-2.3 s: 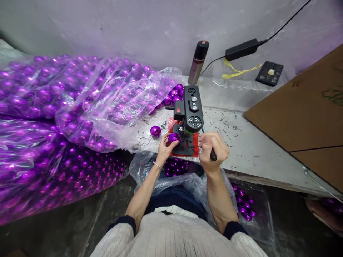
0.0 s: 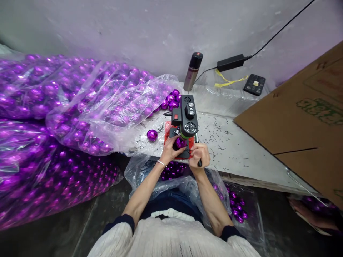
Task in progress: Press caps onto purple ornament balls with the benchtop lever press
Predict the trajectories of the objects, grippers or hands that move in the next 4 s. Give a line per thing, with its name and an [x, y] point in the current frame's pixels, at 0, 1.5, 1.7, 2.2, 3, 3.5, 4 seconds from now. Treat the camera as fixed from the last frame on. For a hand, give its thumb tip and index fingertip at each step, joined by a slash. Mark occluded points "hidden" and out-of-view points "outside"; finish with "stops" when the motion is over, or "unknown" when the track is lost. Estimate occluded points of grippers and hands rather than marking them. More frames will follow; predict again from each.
black press lever handle: [199, 158] [205, 155] [205, 155] [205, 156] [200, 158] [199, 158] [209, 151]
shiny purple ornament ball: [152, 135] [176, 139] [179, 141] stops
left hand: [186, 148]/[181, 136] [180, 143]/[173, 135] [183, 148]/[176, 136] stops
right hand: [198, 150]/[191, 155] [200, 145]/[193, 152] [198, 146]/[193, 152] [199, 147]/[193, 153] [196, 153]/[190, 155] [196, 154]/[190, 155] [203, 141]/[196, 151]

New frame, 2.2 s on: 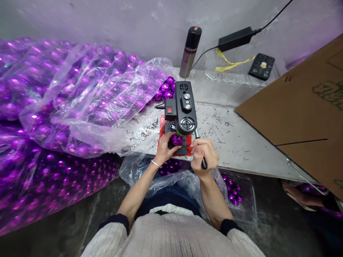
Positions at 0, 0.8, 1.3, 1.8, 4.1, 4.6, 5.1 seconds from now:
black press lever handle: [203, 158] [197, 159] [196, 159] [207, 154] [203, 151] stops
open clear plastic bag of purple balls: [94, 107] [94, 107] [94, 107] [94, 107] [95, 108] [109, 105] [110, 108]
right hand: [196, 147]/[190, 154] [193, 153]/[186, 154] [192, 154]/[186, 154] [200, 141]/[192, 152] [110, 116]/[108, 109] [113, 122]/[110, 116] [115, 126]/[124, 118]

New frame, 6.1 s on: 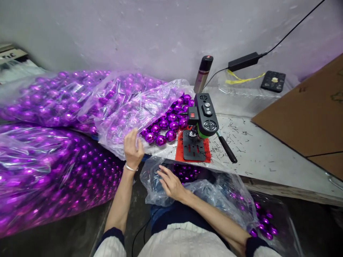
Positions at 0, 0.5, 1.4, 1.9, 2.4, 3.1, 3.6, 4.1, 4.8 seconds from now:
black press lever handle: [228, 149] [228, 149] [228, 149] [228, 149] [228, 149] [220, 161] [214, 159] [227, 157] [227, 157]
shiny purple ornament ball: [171, 136] [176, 139] [186, 147] [193, 147] [194, 145] [195, 146] [194, 147] [194, 162] hidden
left hand: [140, 139]/[138, 129] [175, 137]/[171, 128] [188, 146]/[184, 142] [197, 151]/[194, 141] [199, 151]/[192, 141] [199, 152]/[193, 141] [199, 151]/[193, 141] [192, 168]/[195, 159] [209, 222]/[205, 220]
right hand: [161, 182]/[155, 172] [189, 188]/[183, 181] [193, 184]/[187, 176] [199, 182]/[193, 173] [222, 166]/[239, 151] [215, 160]/[209, 162] [212, 161]/[206, 163] [221, 150]/[214, 158] [220, 150]/[214, 157]

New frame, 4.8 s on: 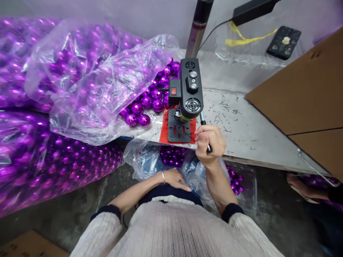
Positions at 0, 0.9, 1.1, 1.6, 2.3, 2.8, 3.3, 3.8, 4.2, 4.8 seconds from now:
black press lever handle: [207, 142] [206, 142] [206, 142] [206, 143] [206, 143] [206, 143] [201, 145] [198, 144] [211, 139] [205, 142]
shiny purple ornament ball: [144, 120] [147, 117] [145, 117] [174, 126] [178, 125] [180, 126] [181, 127] [180, 126] [180, 132] hidden
left hand: [189, 192]/[186, 190] [153, 121]/[143, 109] [142, 117]/[143, 112] [179, 131]/[171, 120] [182, 132]/[175, 119] [186, 133]/[179, 119] [186, 134]/[179, 120] [185, 133]/[179, 120] [184, 141]/[178, 125] [140, 119]/[130, 114]
right hand: [201, 135]/[194, 141] [199, 135]/[193, 142] [198, 135]/[193, 142] [199, 136]/[193, 142] [198, 136]/[193, 142] [199, 136]/[194, 142] [196, 143]/[191, 145] [195, 144]/[190, 145] [204, 131]/[197, 139] [199, 135]/[194, 143]

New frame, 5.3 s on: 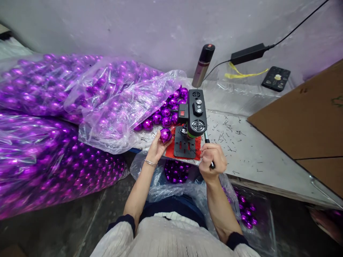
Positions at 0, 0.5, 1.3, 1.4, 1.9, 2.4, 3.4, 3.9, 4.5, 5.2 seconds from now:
black press lever handle: [211, 158] [215, 157] [215, 158] [210, 159] [206, 161] [201, 160] [211, 157] [214, 157] [214, 159] [207, 161]
shiny purple ornament ball: [166, 135] [176, 136] [187, 142] [187, 142] [186, 141] [187, 141] hidden hidden hidden hidden
shiny purple ornament ball: [166, 122] [166, 122] [166, 122] [166, 122] [166, 122] [166, 122] [166, 121] [172, 139] [186, 142] [187, 143]
left hand: [160, 129]/[166, 133] [177, 137]/[172, 133] [191, 149]/[185, 136] [191, 149]/[185, 136] [191, 150]/[185, 136] [189, 148]/[185, 136] [170, 125]/[168, 115] [172, 138]/[172, 136] [190, 148]/[185, 135] [191, 150]/[186, 137]
right hand: [205, 151]/[200, 157] [208, 148]/[202, 155] [207, 150]/[201, 157] [205, 153]/[199, 158] [202, 160]/[197, 160] [200, 159]/[194, 160] [205, 149]/[200, 158] [208, 147]/[202, 156] [206, 149]/[201, 156] [202, 158]/[197, 160]

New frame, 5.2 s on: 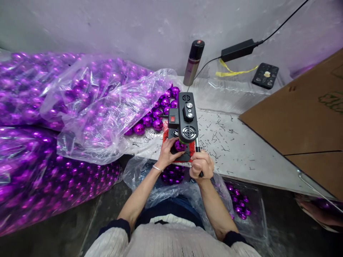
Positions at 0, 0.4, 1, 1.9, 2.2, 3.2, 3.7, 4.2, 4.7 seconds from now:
black press lever handle: [200, 166] [198, 166] [205, 164] [204, 163] [205, 164] stops
shiny purple ornament ball: [158, 125] [158, 125] [158, 125] [156, 124] [158, 130] [179, 147] [168, 141] [176, 144] [180, 146]
left hand: [184, 152]/[179, 138] [184, 152]/[179, 138] [184, 151]/[179, 138] [164, 121]/[155, 119] [162, 126]/[160, 125] [182, 151]/[175, 139] [170, 141]/[168, 134] [178, 148]/[172, 136] [183, 151]/[177, 138]
right hand: [195, 164]/[190, 165] [195, 166]/[189, 165] [198, 158]/[193, 162] stops

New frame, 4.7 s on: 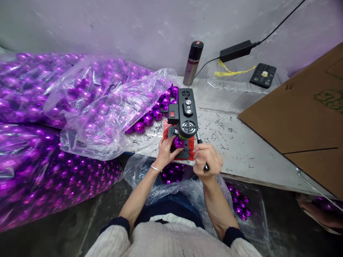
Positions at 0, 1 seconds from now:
black press lever handle: [205, 160] [198, 162]
right hand: [198, 152]/[193, 159] [195, 161]/[190, 162]

